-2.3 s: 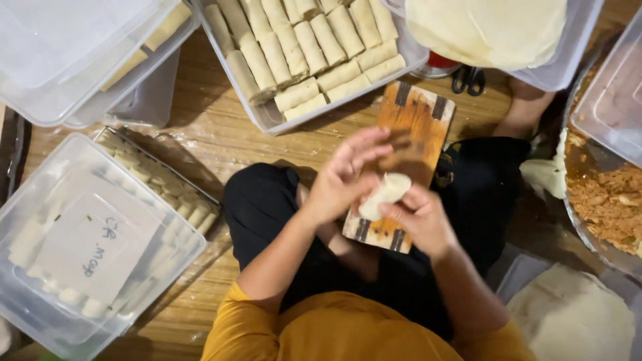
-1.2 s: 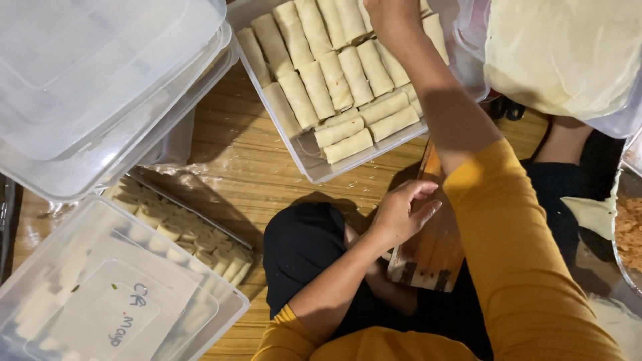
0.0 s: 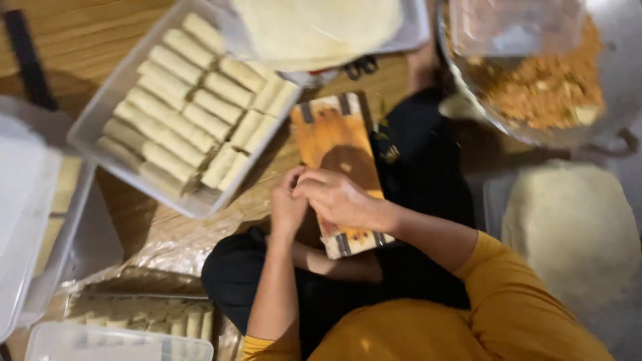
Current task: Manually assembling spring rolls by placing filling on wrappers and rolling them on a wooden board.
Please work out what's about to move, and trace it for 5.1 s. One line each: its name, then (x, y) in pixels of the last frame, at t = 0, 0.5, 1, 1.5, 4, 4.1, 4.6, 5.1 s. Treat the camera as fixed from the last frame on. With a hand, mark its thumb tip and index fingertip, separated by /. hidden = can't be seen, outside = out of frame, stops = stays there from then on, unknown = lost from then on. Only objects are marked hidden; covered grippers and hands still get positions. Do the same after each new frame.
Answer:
thin round spring roll wrapper: hidden hidden outside outside (416, 11) (381, 82) (379, 245) (379, 250)
left hand: (307, 183)/(304, 171) (303, 176)/(301, 168) (300, 168)/(297, 160) (299, 169)/(296, 162) (356, 158)/(345, 141) (395, 162)/(370, 138) (370, 240)/(375, 230) (349, 255)/(357, 248)
right hand: (302, 197)/(293, 199) (369, 8)/(370, 4) outside outside outside (426, 49)/(436, 43) (383, 207)/(376, 201) (425, 219)/(393, 228)

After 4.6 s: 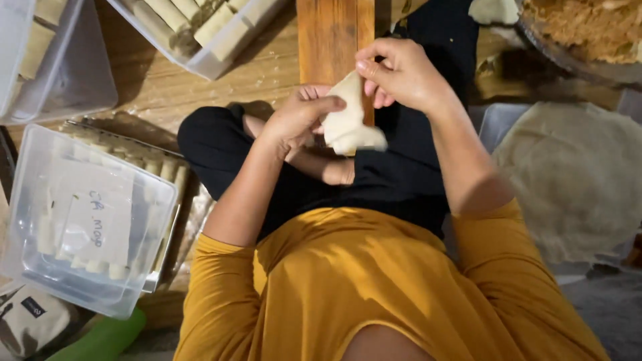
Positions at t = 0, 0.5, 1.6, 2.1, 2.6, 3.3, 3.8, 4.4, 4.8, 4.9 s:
thin round spring roll wrapper: (348, 118) (344, 119) (339, 19) (333, 59) (338, 74) (346, 77) (350, 80) (336, 66) stops
left hand: (337, 103)/(347, 96) (305, 101)/(318, 101) (297, 34)/outside (306, 93)/(312, 67) (328, 113)/(313, 74) (338, 70)/(329, 45) (336, 44)/(331, 26) (286, 83)/(284, 72) stops
right hand: (363, 67)/(359, 62) (405, 93)/(369, 103) (371, 23)/(366, 9) (368, 87)/(357, 71) (378, 72)/(373, 60) (353, 22)/(358, 19) (382, 27)/(402, 4) (569, 51)/(588, 48) (583, 38)/(591, 24) (586, 47)/(573, 27)

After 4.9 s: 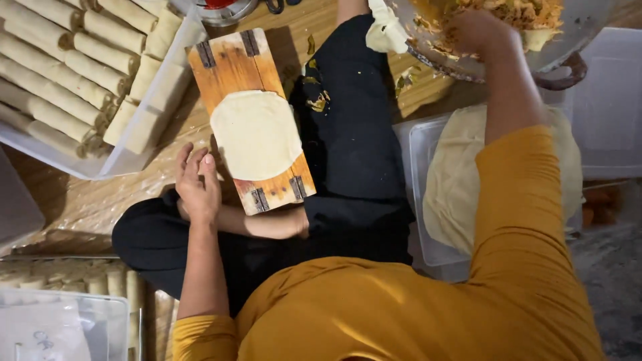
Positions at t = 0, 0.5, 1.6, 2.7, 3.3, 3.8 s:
portion of orange shredded filling: hidden (468, 27) (313, 71) (250, 145) (257, 143) (255, 147)
left hand: (209, 159)/(206, 152) (209, 161)/(207, 155) (204, 161)/(201, 154) (237, 151)/(232, 143) (249, 146)/(245, 143) (242, 151)/(240, 145)
right hand: (467, 45)/(451, 31) (474, 35)/(470, 27) (338, 68)/(334, 62) (259, 140)/(253, 136) (273, 127)/(269, 124) (499, 33)/(501, 47)

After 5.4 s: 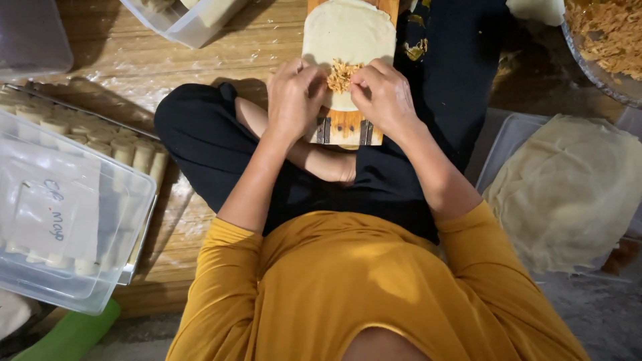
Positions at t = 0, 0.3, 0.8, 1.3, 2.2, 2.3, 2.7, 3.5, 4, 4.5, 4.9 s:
portion of orange shredded filling: (342, 76) (350, 72) (355, 77) (336, 80) (338, 77) (338, 77) (348, 81) (351, 82) (362, 81) (343, 80) (343, 80)
left hand: (322, 86)/(323, 76) (348, 89)/(344, 84) (344, 78)/(345, 71) (306, 75)/(313, 65) (319, 77)/(319, 79) (322, 79)/(323, 76) (340, 99)/(342, 65) (352, 95)/(354, 61) (356, 80)/(359, 71) (338, 112)/(338, 115) (340, 103)/(343, 103)
right hand: (356, 86)/(357, 84) (356, 87)/(357, 85) (381, 83)/(381, 77) unknown

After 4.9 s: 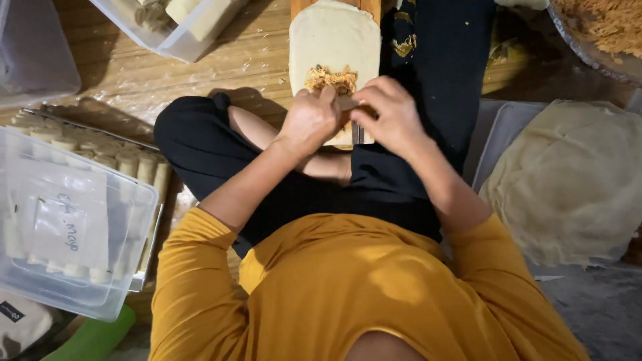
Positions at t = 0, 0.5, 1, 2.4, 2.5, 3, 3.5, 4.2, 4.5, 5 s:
thin round spring roll wrapper: (334, 55) (336, 50) (334, 47) (326, 44) (323, 43) (325, 50) (324, 47) (320, 41) (316, 43) (312, 43)
left hand: (329, 102)/(332, 101) (317, 98)/(320, 88) (314, 71)/(309, 67) (344, 104)/(344, 63) (345, 105)/(343, 65) (349, 102)/(340, 70) (320, 92)/(301, 56) (312, 86)/(309, 79) (322, 90)/(318, 81) (333, 89)/(317, 66)
right hand: (352, 113)/(354, 100) (356, 93)/(353, 88) (353, 78)/(357, 65) (347, 135)/(373, 97) (338, 135)/(371, 96) (363, 132)/(369, 104) (345, 92)/(343, 83) (318, 57)/(313, 48) (314, 42)/(322, 19) (311, 33)/(319, 36)

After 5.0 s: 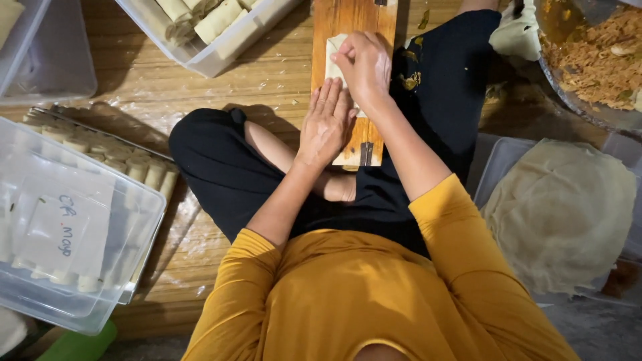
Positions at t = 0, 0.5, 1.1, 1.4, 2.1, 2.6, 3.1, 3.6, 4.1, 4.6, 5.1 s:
thin round spring roll wrapper: (336, 65) (347, 70) (338, 63) (336, 64) (359, 72) (366, 71) (357, 66) (348, 63) (361, 65) stops
left hand: (354, 109)/(341, 87) (358, 114)/(338, 80) (360, 121)/(341, 91) (359, 119)/(342, 90) (362, 115)/(348, 86) (356, 117)/(362, 102) (359, 108)/(359, 92) (355, 109)/(356, 92) (352, 113)/(359, 89) (349, 92)/(347, 88) (344, 96)/(345, 74)
right hand: (338, 56)/(346, 59) (377, 46)/(374, 41) (345, 54)/(347, 64) (347, 54)/(348, 61) (406, 41)/(406, 35) (370, 117)/(375, 104) (368, 63)/(368, 68) (360, 60)/(364, 71) (372, 76)/(380, 66) (381, 93)/(372, 88) (374, 96)/(378, 75)

